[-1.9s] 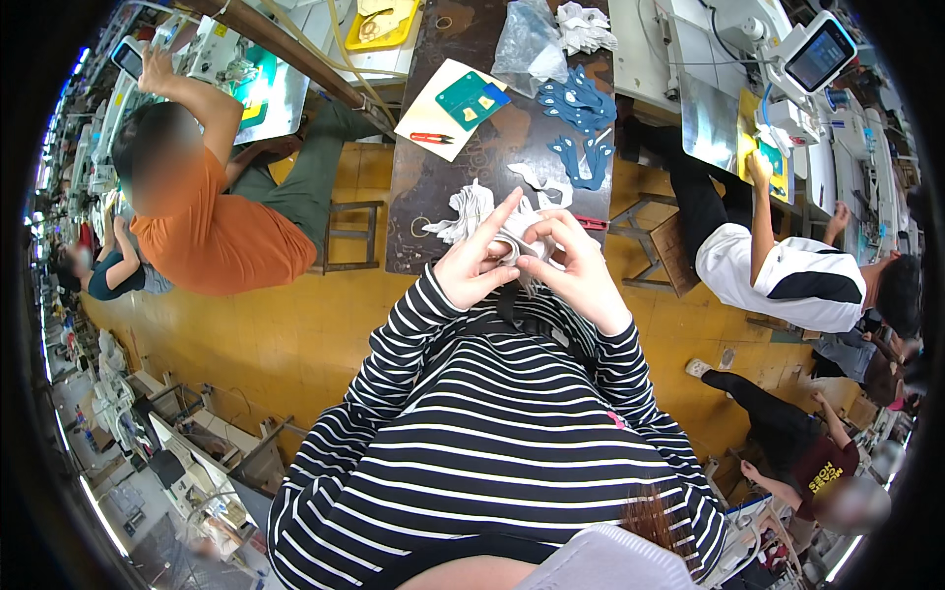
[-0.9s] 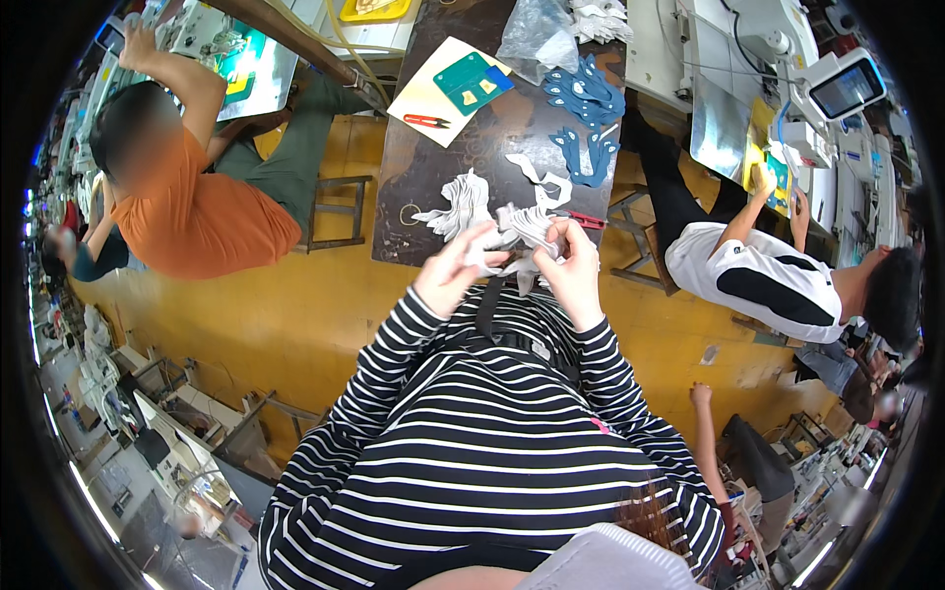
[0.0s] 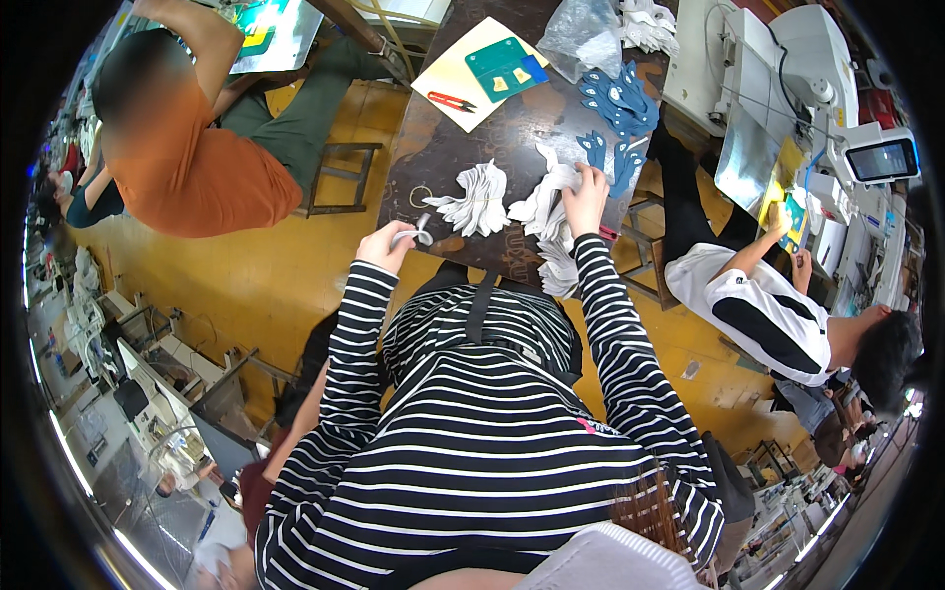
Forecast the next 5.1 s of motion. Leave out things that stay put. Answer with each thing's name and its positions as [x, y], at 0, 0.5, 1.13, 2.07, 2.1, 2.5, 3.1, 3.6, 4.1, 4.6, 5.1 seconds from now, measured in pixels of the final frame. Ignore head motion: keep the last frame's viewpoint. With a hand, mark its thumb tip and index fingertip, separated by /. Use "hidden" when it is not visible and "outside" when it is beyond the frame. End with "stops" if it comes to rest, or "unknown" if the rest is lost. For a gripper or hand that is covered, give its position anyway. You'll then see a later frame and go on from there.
stack of white fabric pieces: [475, 201] [481, 203] [486, 190] [516, 235] [519, 235] [523, 233] [531, 242] [530, 244] [529, 248] [531, 256] [534, 259]
single white fabric piece: [413, 233] [474, 227] [564, 222] [545, 259] [554, 253] hidden hidden hidden hidden hidden hidden
left hand: [406, 237]/[409, 231] [478, 219]/[476, 206] [486, 196]/[474, 178] [521, 297]/[538, 231] [520, 297]/[539, 232] [532, 282]/[512, 196] [524, 288]/[510, 207] [520, 288]/[518, 213] [517, 298]/[515, 217] [508, 299]/[515, 232] [497, 291]/[508, 229]
right hand: [565, 186]/[574, 167] [493, 243]/[490, 242] [561, 227]/[564, 225] [550, 265]/[560, 244] [556, 264]/[564, 245] [517, 307]/[559, 249] [577, 278]/[577, 261] [531, 304]/[554, 268] [551, 292]/[556, 279] [560, 289]/[570, 282] [535, 302]/[550, 281]

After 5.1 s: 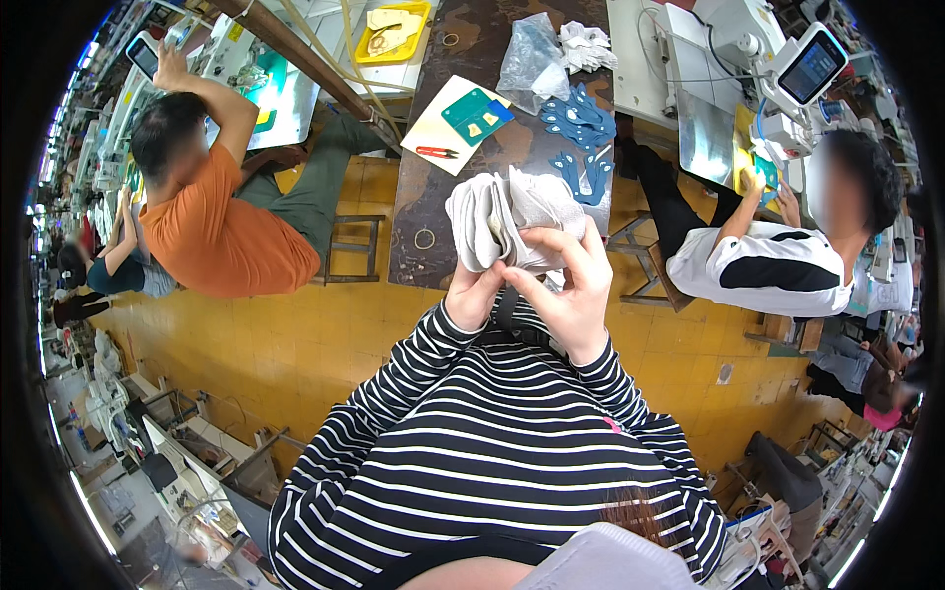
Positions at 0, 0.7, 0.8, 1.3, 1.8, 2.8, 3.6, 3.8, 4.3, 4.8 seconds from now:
stack of white fabric pieces: [511, 221] [523, 221] [525, 222] [532, 228] [532, 227] [537, 226] [535, 226] [539, 227] [548, 229] [539, 230]
left hand: [493, 271]/[492, 218] [515, 275]/[498, 218] [521, 279]/[501, 217] [535, 289]/[513, 220] [531, 286]/[511, 218] [533, 285]/[520, 225] [542, 277]/[522, 231] [548, 280]/[528, 233] [551, 280]/[531, 235] [534, 284]/[524, 237]
right hand: [522, 262]/[528, 237] [541, 250]/[540, 236] [540, 250]/[540, 236] [542, 258]/[551, 238] [538, 265]/[551, 234] [550, 245]/[558, 227] [555, 252]/[555, 241] [546, 258]/[559, 242] [564, 243]/[575, 234] [536, 260]/[553, 237]

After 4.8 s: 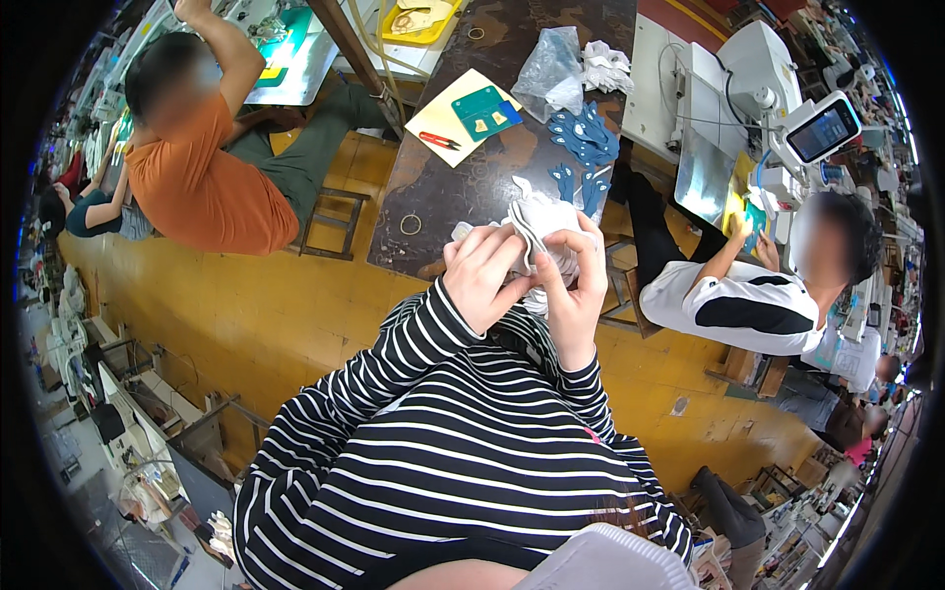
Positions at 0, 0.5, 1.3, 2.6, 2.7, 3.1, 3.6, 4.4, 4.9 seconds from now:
stack of white fabric pieces: [537, 232] [527, 244] [442, 237] [373, 258] [357, 270] [352, 260] [435, 214] [433, 200] [430, 191]
rubber band: [411, 224] [411, 224] [411, 224] [411, 224] [411, 224] [416, 225] [480, 236] hidden hidden
left hand: [522, 284]/[521, 236] [485, 296]/[480, 239] [422, 252]/[442, 240] [382, 290]/[407, 268] [366, 297]/[387, 275] [357, 289]/[380, 269] [430, 241]/[453, 233] [439, 204]/[415, 197] [462, 214]/[462, 202]
right hand: [531, 260]/[551, 241] [522, 261]/[529, 253] [534, 200]/[541, 196] [424, 231]/[425, 223] [417, 217]/[419, 210] [421, 228]/[425, 224] [465, 240]/[473, 224] [519, 255]/[521, 250] [515, 218]/[533, 193]

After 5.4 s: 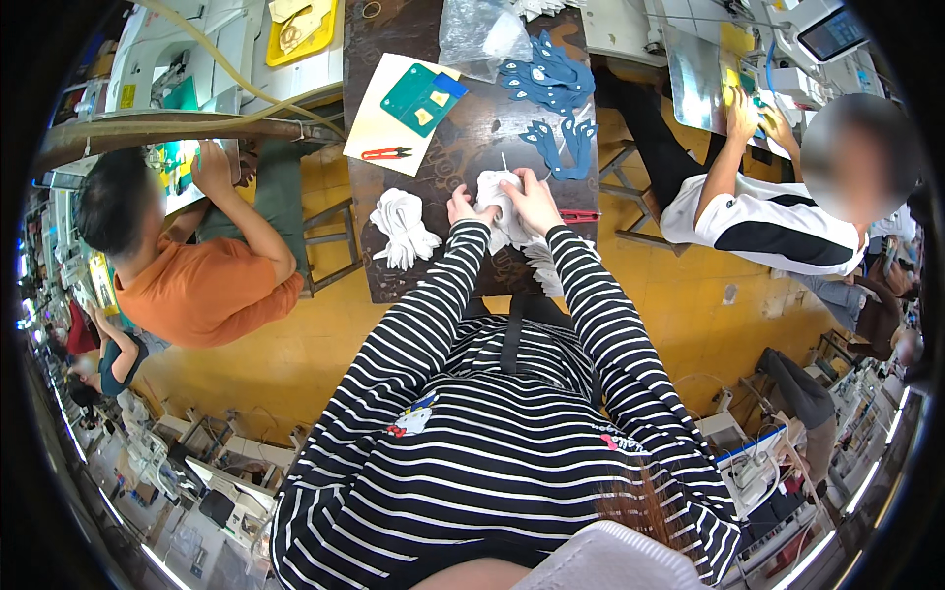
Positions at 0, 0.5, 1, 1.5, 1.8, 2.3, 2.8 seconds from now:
stack of white fabric pieces: [501, 208] [490, 210] [488, 206] [456, 231] [460, 236] [466, 200] [469, 240]
left hand: [494, 210]/[467, 184] [486, 221]/[472, 185] [487, 208]/[490, 184] [462, 235]/[466, 197] [452, 231]/[466, 197] [429, 190]/[458, 169] [477, 241]/[489, 220]
right hand: [497, 200]/[516, 175] [490, 224]/[503, 180] [480, 224]/[491, 197] [526, 205]/[532, 184] [462, 248]/[483, 197] [456, 298]/[448, 235] [484, 224]/[501, 172]

